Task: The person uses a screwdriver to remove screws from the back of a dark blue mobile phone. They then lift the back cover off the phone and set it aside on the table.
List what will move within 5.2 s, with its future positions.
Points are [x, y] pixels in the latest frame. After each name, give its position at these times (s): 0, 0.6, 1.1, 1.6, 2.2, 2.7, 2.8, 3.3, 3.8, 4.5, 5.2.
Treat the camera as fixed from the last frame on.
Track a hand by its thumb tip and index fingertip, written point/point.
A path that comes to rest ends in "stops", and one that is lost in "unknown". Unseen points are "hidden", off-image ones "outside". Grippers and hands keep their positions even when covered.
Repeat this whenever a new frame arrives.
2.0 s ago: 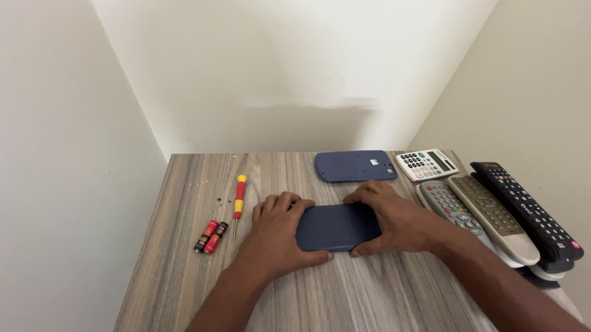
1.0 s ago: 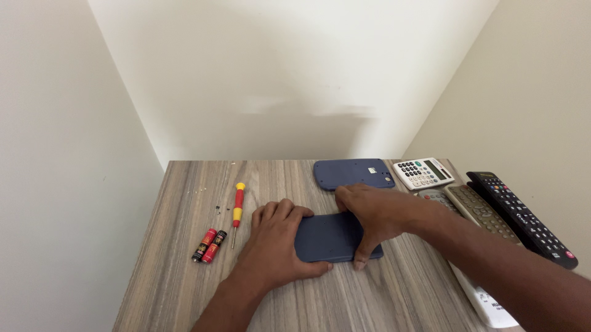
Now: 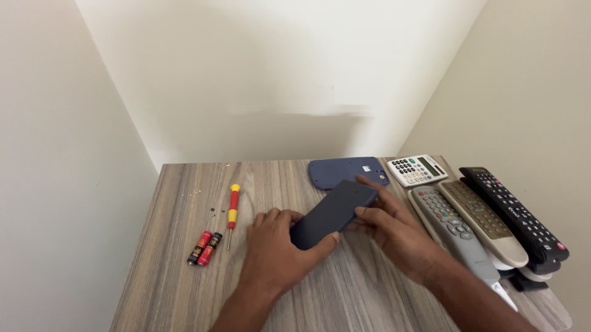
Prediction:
dark blue scientific calculator: [332, 215] [327, 227] [325, 229] [327, 230] [331, 233] [332, 234] [331, 234] [331, 234] [331, 235] [328, 199] [325, 203]
left hand: [334, 241]/[299, 224] [332, 226]/[305, 210] [337, 236]/[302, 202] [339, 232]/[308, 197] [340, 237]/[311, 178] [343, 240]/[312, 181] [344, 240]/[311, 181] [343, 241]/[312, 181] [342, 244]/[314, 177] [348, 223]/[317, 152] [352, 229]/[323, 158]
right hand: [360, 207]/[359, 177] [336, 200]/[336, 175] [342, 207]/[333, 176] [342, 210]/[332, 174] [339, 214]/[323, 174] [344, 198]/[325, 171] [337, 195]/[326, 174] [339, 198]/[324, 175] [341, 188]/[327, 172] [351, 206]/[338, 154] [355, 214]/[338, 166]

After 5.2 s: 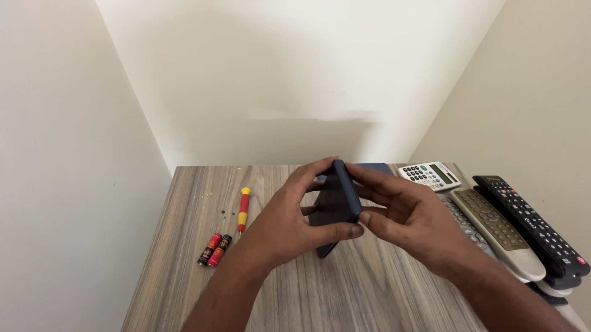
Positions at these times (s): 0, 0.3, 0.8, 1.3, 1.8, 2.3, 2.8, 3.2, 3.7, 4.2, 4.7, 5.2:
dark blue scientific calculator: [334, 206] [335, 205] [338, 205] [336, 203] [337, 202] [333, 203] [349, 219] [337, 221] [320, 219] [319, 228] [325, 240] [327, 247]
left hand: [362, 233]/[333, 162] [357, 234]/[335, 164] [360, 246]/[344, 165] [360, 248]/[343, 161] [359, 248]/[341, 159] [351, 246]/[337, 163] [371, 240]/[348, 171] [361, 195]/[321, 172] [291, 189]/[311, 202] [286, 191]/[305, 185] [320, 201]/[308, 174] [328, 212]/[315, 182]
right hand: [365, 217]/[348, 170] [369, 224]/[353, 166] [369, 230]/[351, 164] [370, 224]/[350, 159] [368, 224]/[346, 158] [368, 231]/[342, 160] [365, 221]/[353, 172] [348, 249]/[351, 199] [341, 218]/[327, 208] [322, 217]/[342, 214] [333, 215]/[328, 203] [329, 218]/[323, 185]

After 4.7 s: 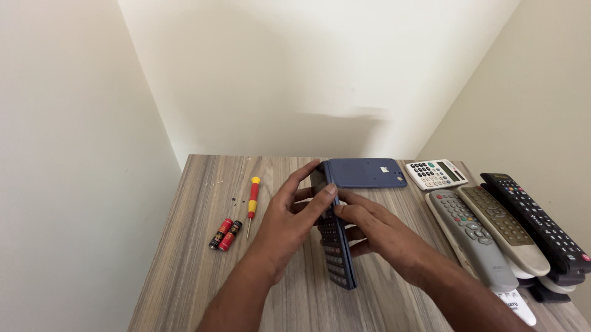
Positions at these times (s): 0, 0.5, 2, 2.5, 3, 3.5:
dark blue scientific calculator: [333, 227] [336, 234] [333, 226] [335, 220] [334, 210] [337, 199]
left hand: [331, 187]/[318, 163] [338, 198]/[324, 171] [341, 201]/[304, 158] [349, 208]/[305, 151] [342, 198]/[296, 144] [350, 229]/[305, 144]
right hand: [342, 203]/[336, 193] [338, 205]/[332, 175] [350, 192]/[331, 162] [356, 189]/[340, 163] [350, 177]/[338, 146] [351, 177]/[337, 161]

